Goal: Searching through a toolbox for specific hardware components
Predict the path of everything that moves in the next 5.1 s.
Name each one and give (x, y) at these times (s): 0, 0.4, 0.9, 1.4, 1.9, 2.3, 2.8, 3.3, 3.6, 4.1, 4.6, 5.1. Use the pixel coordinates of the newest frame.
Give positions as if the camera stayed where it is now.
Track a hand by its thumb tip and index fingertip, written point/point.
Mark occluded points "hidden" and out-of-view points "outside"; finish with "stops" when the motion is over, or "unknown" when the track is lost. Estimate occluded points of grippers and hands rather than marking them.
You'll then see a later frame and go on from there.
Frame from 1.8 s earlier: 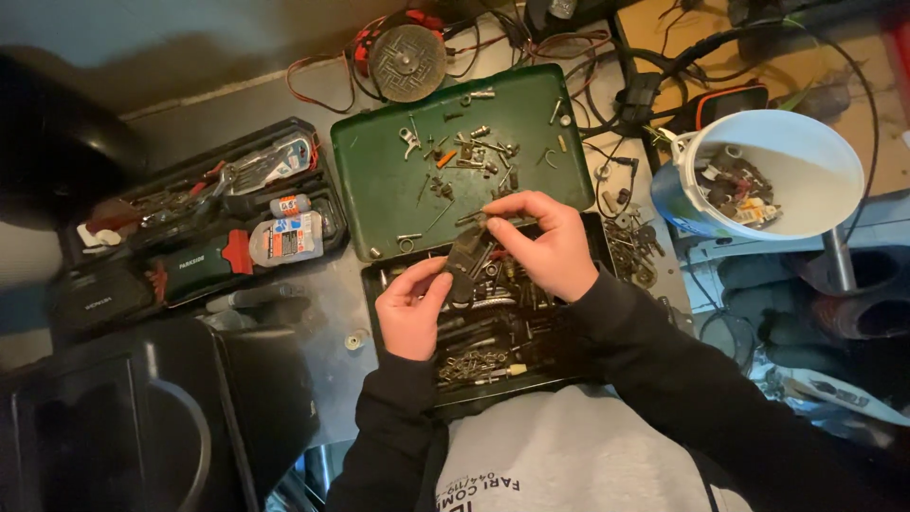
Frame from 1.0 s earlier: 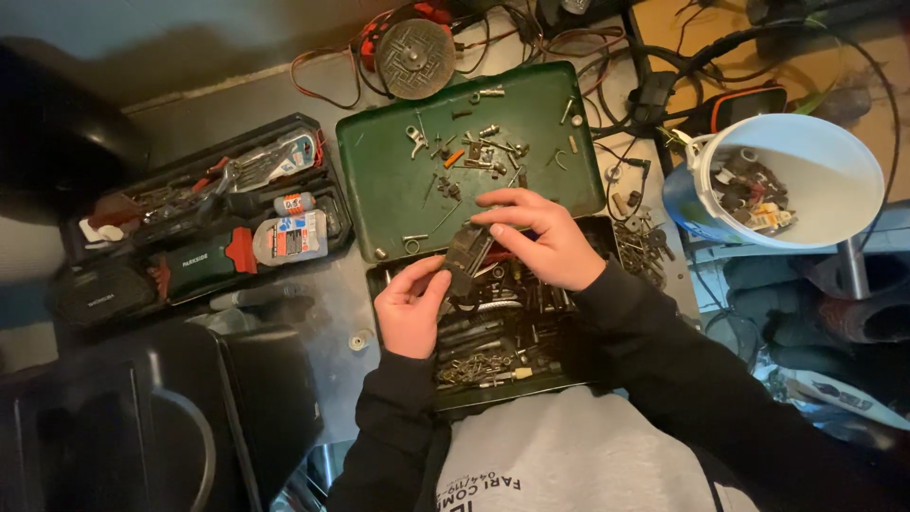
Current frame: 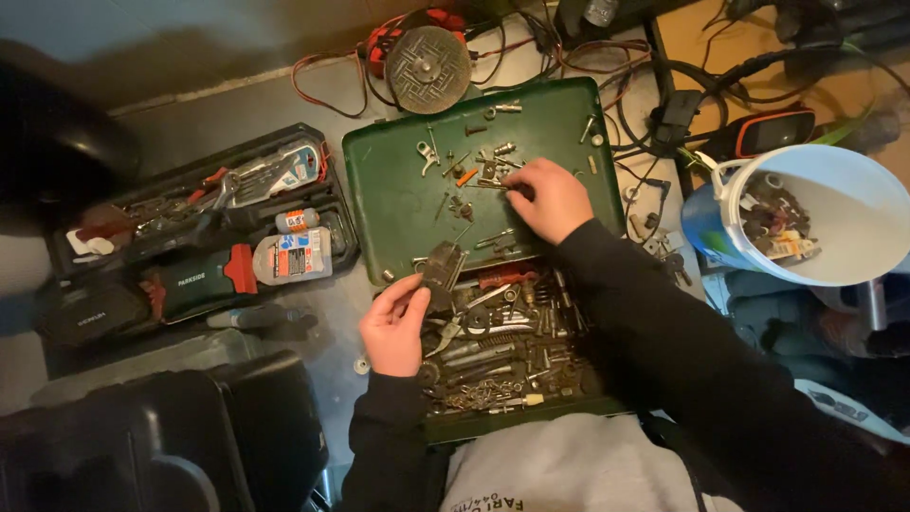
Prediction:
dark drill bit holder: (442, 273) (433, 270) (440, 274) (470, 288) (504, 309) (509, 308) (492, 289) (465, 282) (459, 272) (464, 272) (491, 285) (512, 307)
thin silver drill bit: hidden hidden hidden hidden hidden hidden hidden hidden hidden (518, 171) (549, 221) (539, 282)
short metal bit: hidden hidden hidden (527, 217) (534, 275) (535, 279) hidden hidden hidden hidden hidden hidden
left hand: (427, 294)/(415, 279) (419, 290)/(408, 278) (425, 293)/(412, 280) (455, 305)/(443, 288) (487, 327)/(476, 308) (492, 327)/(482, 308) (479, 308)/(468, 292) (451, 296)/(438, 282) (444, 290)/(433, 276) (450, 291)/(437, 275) (473, 305)/(461, 287) (496, 327)/(484, 307)
right hand: (511, 197)/(508, 186) (474, 196)/(474, 189) (475, 184)/(483, 175) (536, 216)/(530, 200) (537, 278)/(537, 267) (541, 282)/(539, 272) (524, 291)/(513, 267) (529, 177)/(527, 162) (520, 172)/(523, 165) (522, 176)/(520, 160) (554, 222)/(552, 186) (540, 279)/(546, 260)

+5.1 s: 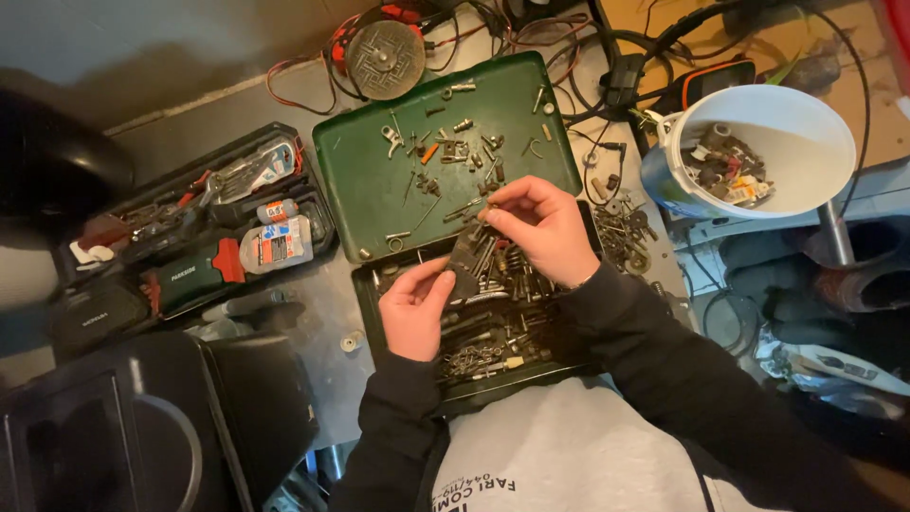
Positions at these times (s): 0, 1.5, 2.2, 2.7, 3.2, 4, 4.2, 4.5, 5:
dark drill bit holder: (469, 256) (462, 264) (452, 265) (447, 261) (438, 259) (423, 249) (419, 246) (414, 244) (411, 245)
left hand: (455, 275)/(443, 259) (448, 277)/(435, 264) (438, 277)/(428, 265) (431, 276)/(422, 264) (423, 274)/(411, 262) (410, 264)/(397, 252) (404, 262)/(392, 251) (398, 259)/(387, 249) (396, 260)/(386, 250)
right hand: (483, 216)/(487, 198) (555, 318)/(550, 308) (581, 288)/(584, 282) (575, 297)/(580, 298) (566, 283)/(563, 272) (542, 174)/(542, 158) (517, 158)/(518, 141) (483, 143)/(479, 121) (456, 148)/(454, 137)

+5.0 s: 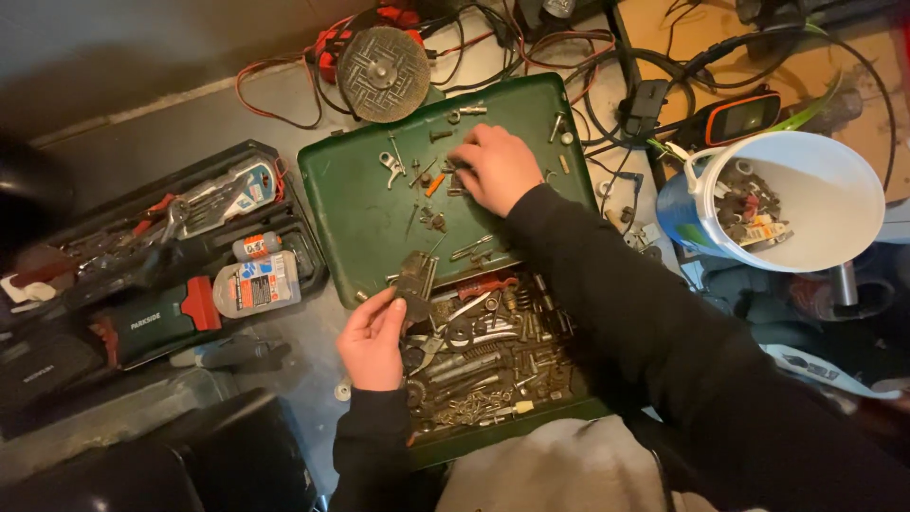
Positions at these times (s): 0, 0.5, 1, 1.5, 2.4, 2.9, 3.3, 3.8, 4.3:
dark drill bit holder: (415, 284) (418, 288) (473, 316) (504, 343) (506, 370) (499, 361) (552, 360) (608, 379) hidden
small metal bit: hidden (448, 161) (504, 274) (559, 328) (569, 315) hidden hidden hidden hidden
left hand: (400, 302)/(388, 290) (403, 307)/(389, 292) (456, 335)/(443, 318) (484, 365)/(472, 350) (493, 386)/(478, 371) (486, 382)/(471, 365) (534, 373)/(525, 355) (601, 383)/(599, 371) (604, 389)/(602, 379)
right hand: (461, 174)/(459, 162) (456, 170)/(457, 159) (509, 277)/(504, 258) (565, 322)/(563, 310) (581, 332)/(574, 322) (569, 322)/(564, 306) (642, 332)/(636, 312) (686, 363)/(684, 345) (663, 354)/(659, 337)

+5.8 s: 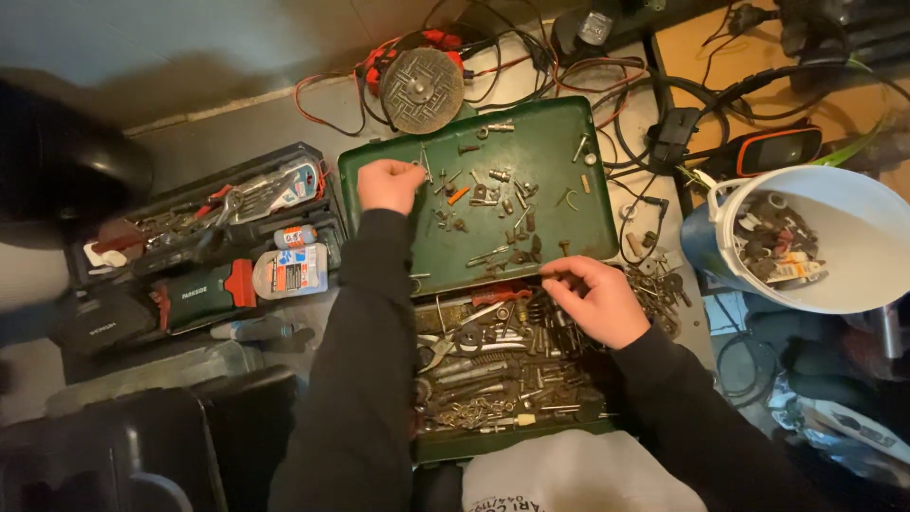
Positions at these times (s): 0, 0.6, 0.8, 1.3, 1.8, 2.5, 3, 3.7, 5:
bunch of thin metal bits: hidden hidden hidden hidden (445, 176) (445, 179) (437, 168) (432, 171) (547, 350)
left hand: (423, 177)/(416, 175) (421, 163)/(417, 167) (424, 167)/(418, 171) (418, 175)/(417, 182) (438, 183)/(434, 187) (440, 187)/(436, 192) (427, 184)/(420, 184) (431, 191)/(420, 189) (554, 360)/(546, 359)
right hand: (553, 284)/(546, 273) (548, 278)/(542, 266) (548, 279)/(542, 267) (550, 278)/(541, 265) (548, 278)/(540, 265) (550, 279)/(542, 267) (553, 277)/(546, 266) (614, 292)/(611, 279) (589, 370)/(593, 349)

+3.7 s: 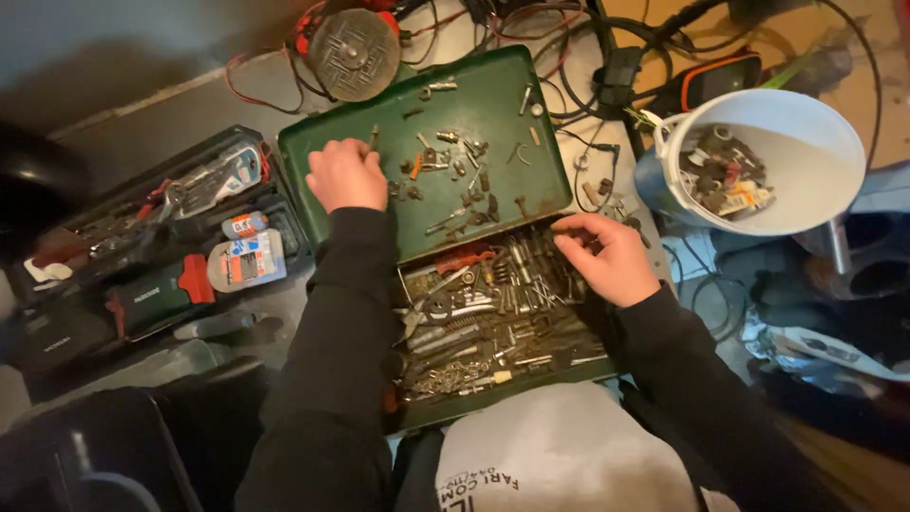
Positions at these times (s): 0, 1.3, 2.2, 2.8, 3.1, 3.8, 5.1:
bunch of thin metal bits: (373, 139) (514, 308) (511, 305) (512, 309) (509, 312) (514, 312) hidden
left hand: (375, 160)/(363, 160) (522, 317)/(514, 317) (514, 316)/(507, 317) (515, 319)/(512, 322) (510, 324)/(505, 321) (508, 321)/(503, 310) (443, 227)/(435, 224)
right hand: (563, 238)/(558, 226) (554, 321)/(557, 301) (521, 318)/(527, 307) (523, 314)/(519, 307) (529, 312)/(519, 306) (535, 314)/(530, 308) (526, 251)/(520, 243)

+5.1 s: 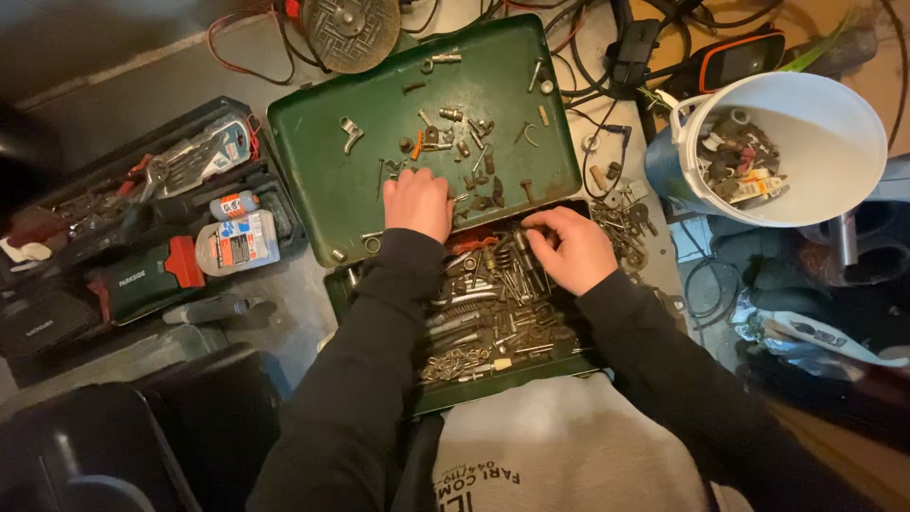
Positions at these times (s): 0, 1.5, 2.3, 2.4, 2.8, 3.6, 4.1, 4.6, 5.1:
left hand: (447, 205)/(438, 202) (571, 278)/(561, 272) (528, 245)/(517, 239) (471, 231)/(461, 225) (433, 225)/(418, 220) (441, 226)/(436, 221) (440, 231)/(427, 224) (482, 331)/(476, 325) (521, 343)/(514, 339)
right hand: (536, 233)/(530, 225) (639, 308)/(633, 294) (600, 271)/(595, 257) (583, 251)/(578, 237) (547, 220)/(541, 209) (523, 188)/(537, 176) (603, 216)/(603, 202) (572, 315)/(568, 303) (557, 333)/(550, 318)

